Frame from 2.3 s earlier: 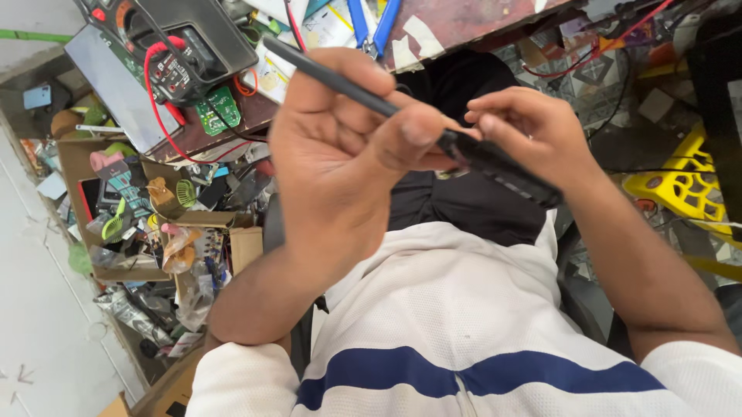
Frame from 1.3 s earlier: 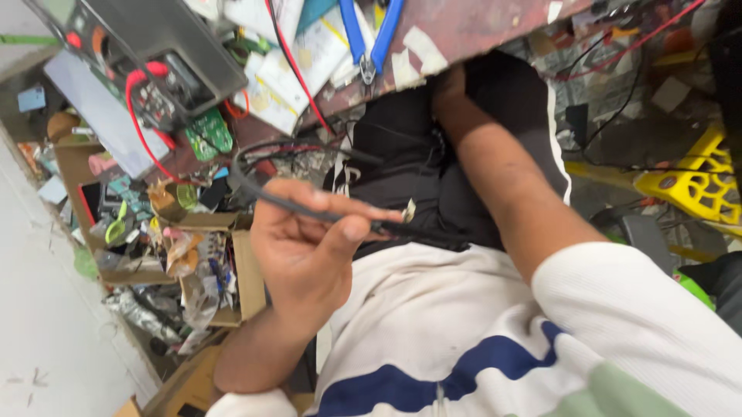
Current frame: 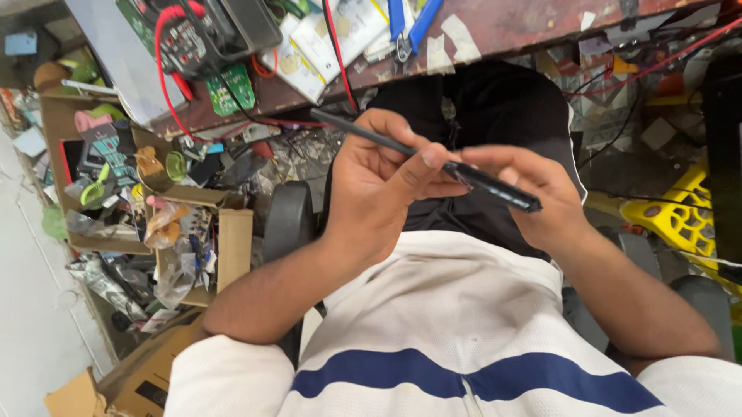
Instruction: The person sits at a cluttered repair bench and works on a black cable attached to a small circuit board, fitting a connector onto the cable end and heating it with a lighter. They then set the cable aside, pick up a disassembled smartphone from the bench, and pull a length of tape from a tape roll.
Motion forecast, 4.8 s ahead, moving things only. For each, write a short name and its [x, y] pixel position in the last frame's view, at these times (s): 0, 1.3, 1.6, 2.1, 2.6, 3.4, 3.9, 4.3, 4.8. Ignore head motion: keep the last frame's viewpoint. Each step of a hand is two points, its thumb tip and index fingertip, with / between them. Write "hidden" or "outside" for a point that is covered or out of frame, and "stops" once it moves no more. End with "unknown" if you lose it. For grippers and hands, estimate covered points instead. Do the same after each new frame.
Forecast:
black neckband cable with small green circuit board: [394, 145] [399, 165] [400, 165] [402, 168] [400, 210] [382, 259] [385, 280] [385, 294] [384, 270]
left hand: [428, 156]/[407, 138] [448, 180]/[422, 169] [450, 178]/[425, 165] [460, 191]/[433, 172] [500, 255]/[495, 217] [498, 249]/[504, 235] [501, 263]/[507, 251] [496, 264]/[507, 262] [492, 252]/[495, 243]
right hand: [496, 166]/[468, 150] [540, 229]/[549, 203] [546, 219]/[547, 205] [549, 218]/[553, 204] [543, 220]/[555, 217] [563, 240]/[571, 223] [544, 271]/[537, 256] [534, 268]/[529, 265] unknown

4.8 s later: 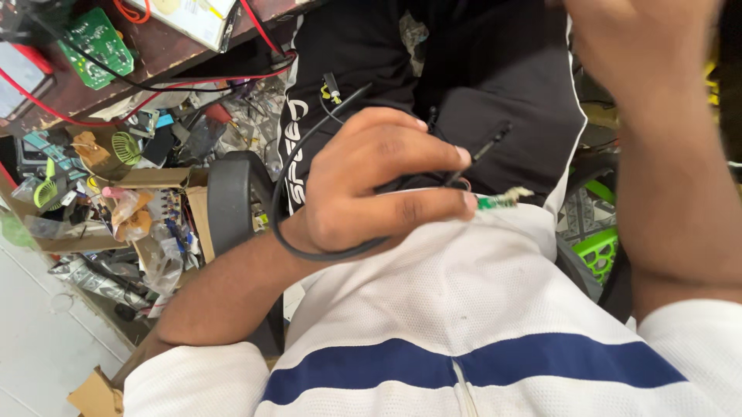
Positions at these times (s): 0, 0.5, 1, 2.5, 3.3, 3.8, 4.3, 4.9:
black neckband cable with small green circuit board: [330, 256] [320, 225] [355, 188] [352, 145] [356, 159] [356, 150] [359, 170] [361, 181]
left hand: [466, 210]/[468, 200] [461, 169]/[450, 150] [455, 152]/[437, 137] [439, 141]/[447, 109] [456, 161]/[450, 138] [444, 155]/[441, 143] [446, 165]/[458, 140] [454, 171]/[464, 145]

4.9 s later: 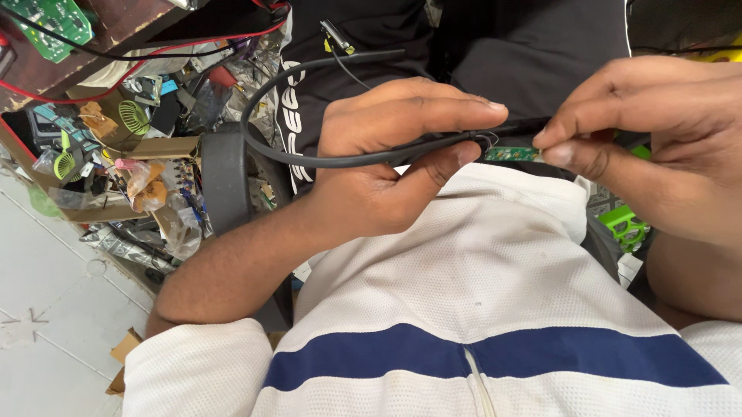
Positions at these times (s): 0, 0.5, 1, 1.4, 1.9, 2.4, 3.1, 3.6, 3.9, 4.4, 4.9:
black neckband cable with small green circuit board: [365, 160] [362, 147] [359, 145] [355, 135] [358, 122] [355, 120] [353, 120] [356, 128] [362, 137] [366, 125] [366, 125]
left hand: [478, 148]/[492, 117] [476, 150]/[477, 123] [464, 142]/[465, 112] [467, 130]/[467, 105] [474, 144]/[466, 115] [470, 144]/[468, 112] [432, 113]/[475, 100] [454, 131]/[483, 104] [474, 153]/[484, 106] [471, 143]/[479, 101] [463, 139]/[470, 89]
right hand: [547, 142]/[548, 134] [532, 156]/[531, 148] [540, 138]/[545, 131] [534, 155]/[538, 149] [533, 175]/[524, 171] [536, 165]/[536, 153] [543, 156]/[542, 139] [537, 153]/[535, 138] [528, 148]/[528, 134] [519, 146]/[525, 131] [516, 146]/[527, 125]

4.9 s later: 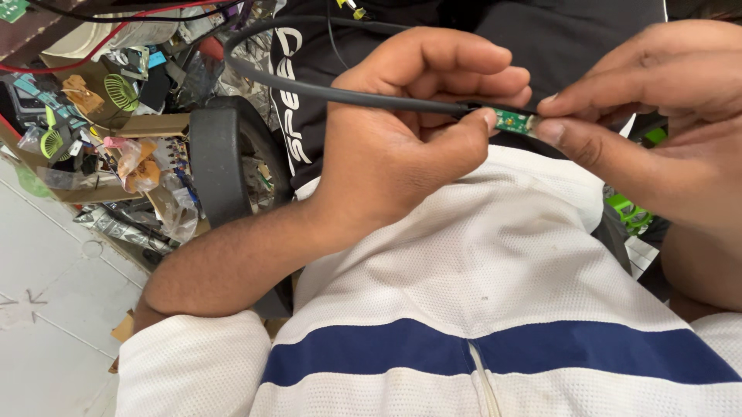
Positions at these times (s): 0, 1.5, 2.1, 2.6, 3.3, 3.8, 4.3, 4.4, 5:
black neckband cable with small green circuit board: [371, 100] [370, 107] [369, 99] [365, 95] [366, 91] [347, 60] [348, 97] [354, 99] [347, 107]
left hand: [483, 117]/[494, 58] [497, 123]/[499, 94] [480, 96]/[509, 85] [494, 107]/[509, 90] [520, 128]/[518, 106] [487, 84]/[492, 86] [493, 110]/[492, 99] [501, 112]/[501, 94] [503, 122]/[495, 118]
right hand: [541, 125]/[555, 102] [547, 116]/[557, 94] [553, 101]/[558, 68] [550, 109]/[554, 70] [544, 110]/[561, 39] [543, 125]/[535, 54] [540, 111]/[545, 93] [536, 111]/[546, 94] [526, 147]/[518, 133]

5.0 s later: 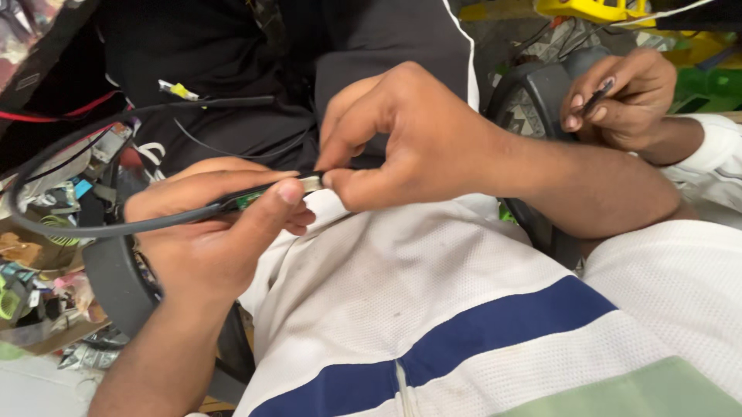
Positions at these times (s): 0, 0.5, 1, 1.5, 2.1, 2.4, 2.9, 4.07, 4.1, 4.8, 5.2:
black neckband cable with small green circuit board: [145, 226] [169, 181] [169, 167] [177, 174] [174, 174] [178, 178] [178, 186] [177, 189] [177, 190] [182, 182] [181, 184]
black oblong plastic casing cover: [594, 100] [594, 100] [594, 100] [594, 100] [587, 103] [626, 105] [533, 127] [355, 141] [353, 143] [349, 144] [328, 150]
left hand: [299, 177]/[297, 174] [279, 169]/[288, 167] [291, 162]/[302, 160] [297, 161]/[311, 152] [292, 162]/[300, 168] [291, 162]/[297, 165] [299, 174]/[309, 170] [299, 162]/[319, 152] [299, 163]/[320, 152] [221, 139]/[321, 149] [220, 136]/[321, 145]
right hand: [340, 183]/[331, 174] [355, 162]/[337, 167] [334, 158]/[322, 157] [568, 80]/[568, 58] [574, 86]/[556, 85] [591, 120]/[594, 93] [566, 146]/[490, 93] [335, 164]/[338, 123] [334, 163]/[334, 125] [328, 165]/[330, 132] [314, 173]/[310, 139]

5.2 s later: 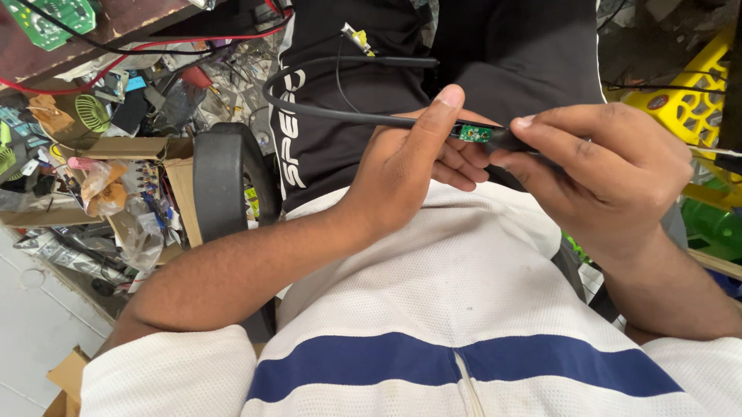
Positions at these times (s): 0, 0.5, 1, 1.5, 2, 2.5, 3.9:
black neckband cable with small green circuit board: [365, 118] [368, 123] [367, 125] [371, 127] [376, 114] [389, 149] [395, 90]
black oblong plastic casing cover: [516, 141] [484, 139] [480, 141] [497, 142] [491, 130] [501, 157] [500, 172]
left hand: [444, 92]/[492, 136] [424, 90]/[495, 136] [429, 93]/[497, 141] [477, 128]/[501, 146] [464, 107]/[491, 133] [500, 165]/[512, 153] [487, 166]/[489, 143]
right hand: [489, 155]/[519, 126] [476, 157]/[498, 131] [469, 163]/[489, 136] [484, 150]/[500, 133] [543, 139]/[549, 119] [524, 178]/[546, 153] [499, 194]/[497, 178]

